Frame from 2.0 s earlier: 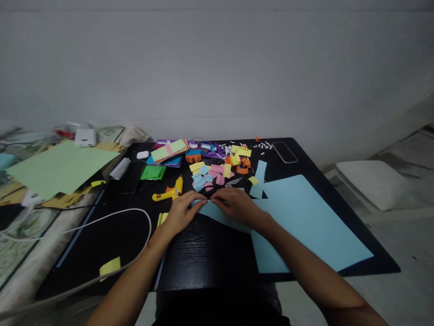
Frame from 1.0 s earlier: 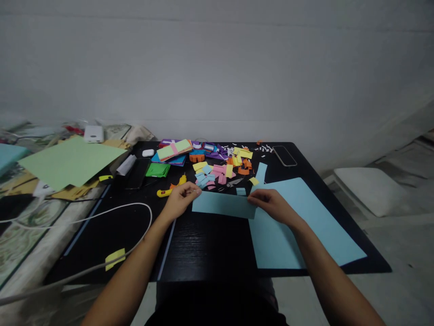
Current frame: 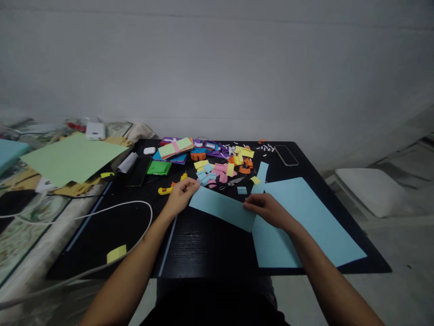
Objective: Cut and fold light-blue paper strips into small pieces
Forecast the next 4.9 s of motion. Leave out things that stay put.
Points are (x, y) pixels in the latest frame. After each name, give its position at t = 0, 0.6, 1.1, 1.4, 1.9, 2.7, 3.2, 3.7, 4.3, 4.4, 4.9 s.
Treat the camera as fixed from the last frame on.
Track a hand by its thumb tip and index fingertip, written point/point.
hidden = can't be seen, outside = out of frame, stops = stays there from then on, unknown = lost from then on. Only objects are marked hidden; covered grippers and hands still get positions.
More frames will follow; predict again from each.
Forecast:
light-blue folded paper strip: (222, 208) (233, 230) (225, 238) (219, 242) (217, 252) (221, 252) stops
left hand: (202, 184)/(199, 189) (208, 190)/(206, 193) (212, 194)/(209, 188) (215, 201)/(212, 197) (213, 223)/(218, 213) (214, 232)/(216, 214) stops
right hand: (241, 204)/(242, 210) (232, 204)/(224, 217) (217, 213)/(218, 204) (225, 223)/(226, 214) (232, 231)/(217, 214) (227, 230)/(218, 212) (227, 230)/(218, 212) (227, 230)/(219, 212) (224, 227)/(217, 210) stops

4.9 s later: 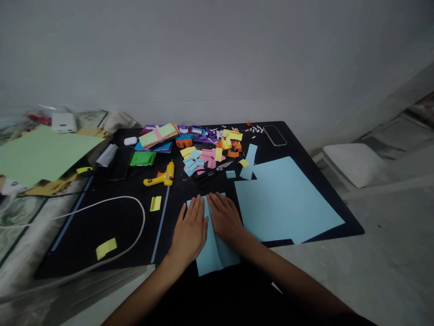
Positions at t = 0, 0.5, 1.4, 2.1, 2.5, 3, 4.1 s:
light-blue folded paper strip: (212, 234) (212, 234) (209, 223) (198, 222) (195, 222) (193, 226) (212, 194)
wide light-blue paper strip: hidden hidden hidden (221, 217) (221, 216) (228, 213) (230, 216)
left hand: (206, 218)/(205, 200) (205, 218)/(204, 200) (206, 218)/(203, 200) (203, 220)/(199, 201) (200, 221)/(195, 202) (194, 215)/(196, 205) (203, 172)/(211, 178)
right hand: (213, 212)/(206, 196) (214, 212)/(206, 196) (217, 216)/(210, 199) (216, 214)/(211, 198) (214, 215)/(211, 198) (218, 197)/(212, 189) (214, 179)/(215, 179)

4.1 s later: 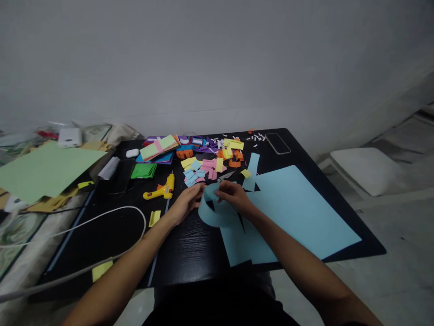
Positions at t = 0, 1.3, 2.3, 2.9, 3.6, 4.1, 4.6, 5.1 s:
light-blue folded paper strip: (212, 209) (193, 230) (191, 231) stops
left hand: (203, 186)/(211, 191) (212, 198)/(212, 205) (209, 200)/(207, 203) (211, 201)/(207, 204) stops
right hand: (214, 193)/(215, 192) (210, 199)/(211, 196) (210, 203)/(209, 196) (209, 205)/(209, 199) (209, 205)/(210, 200) (209, 206)/(210, 201) (209, 205)/(210, 199) (210, 201)/(213, 204)

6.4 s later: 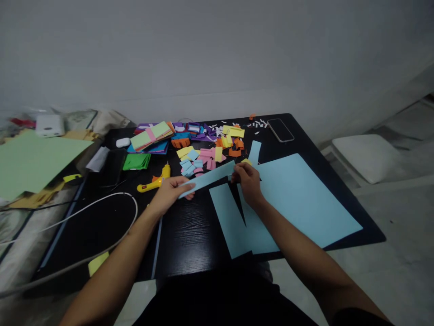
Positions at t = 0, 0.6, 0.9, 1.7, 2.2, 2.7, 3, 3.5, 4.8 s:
light-blue folded paper strip: (207, 178) (212, 223) (218, 231) (218, 231) (221, 232) (225, 231) (226, 231) (226, 231) (216, 230)
left hand: (197, 185)/(193, 189) (205, 190)/(198, 197) (215, 198)/(204, 204) (214, 198)/(208, 206) (208, 195)/(209, 190) (207, 196)/(210, 192) (208, 196)/(210, 193) (208, 197)/(210, 193) (206, 192)/(203, 198)
right hand: (233, 167)/(233, 171) (209, 194)/(208, 193) (208, 193)/(212, 195) (209, 193)/(209, 194) (209, 193)/(210, 195) (208, 194)/(210, 196) (208, 195)/(209, 197) (207, 195)/(209, 197) (208, 190)/(212, 197)

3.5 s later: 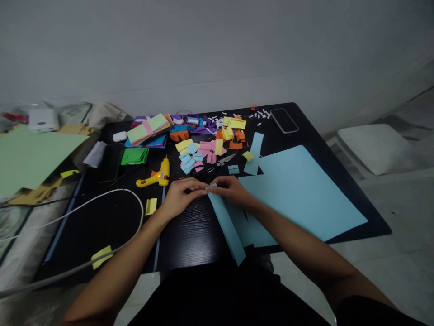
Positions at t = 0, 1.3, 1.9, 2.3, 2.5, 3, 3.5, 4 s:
light-blue folded paper strip: (227, 225) (217, 224) (220, 219) (218, 214) (205, 208) (211, 208) (206, 209) (206, 207)
left hand: (208, 191)/(210, 188) (206, 186)/(203, 192) (203, 185)/(201, 190) (197, 189)/(195, 193) (176, 197)/(175, 204) (196, 221)/(206, 211) (200, 219)/(205, 209) (198, 213)/(205, 203)
right hand: (207, 189)/(209, 191) (208, 184)/(212, 191) (207, 188)/(212, 194) (205, 201)/(210, 205) (219, 209)/(223, 210) (220, 204)/(217, 201) (215, 213)/(210, 211) (217, 205)/(208, 203)

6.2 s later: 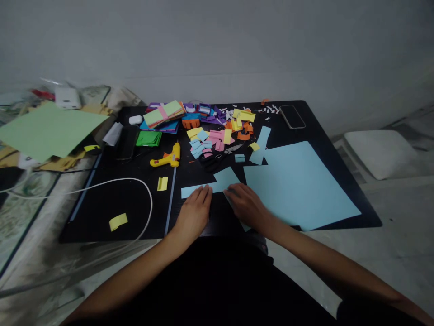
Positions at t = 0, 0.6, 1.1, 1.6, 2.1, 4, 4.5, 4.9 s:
light-blue folded paper strip: (211, 188) (212, 188) (211, 188) (210, 188) (200, 190) (210, 188) stops
left hand: (203, 204)/(214, 188) (203, 204)/(214, 188) (198, 206)/(210, 192) (175, 214)/(185, 198) (181, 202)/(185, 211) unknown
right hand: (234, 198)/(223, 195) (234, 193)/(223, 188) (218, 197)/(213, 187) (218, 197)/(212, 187) (200, 193)/(197, 192) (198, 268)/(171, 254) (195, 287)/(165, 239) (191, 277)/(165, 240)

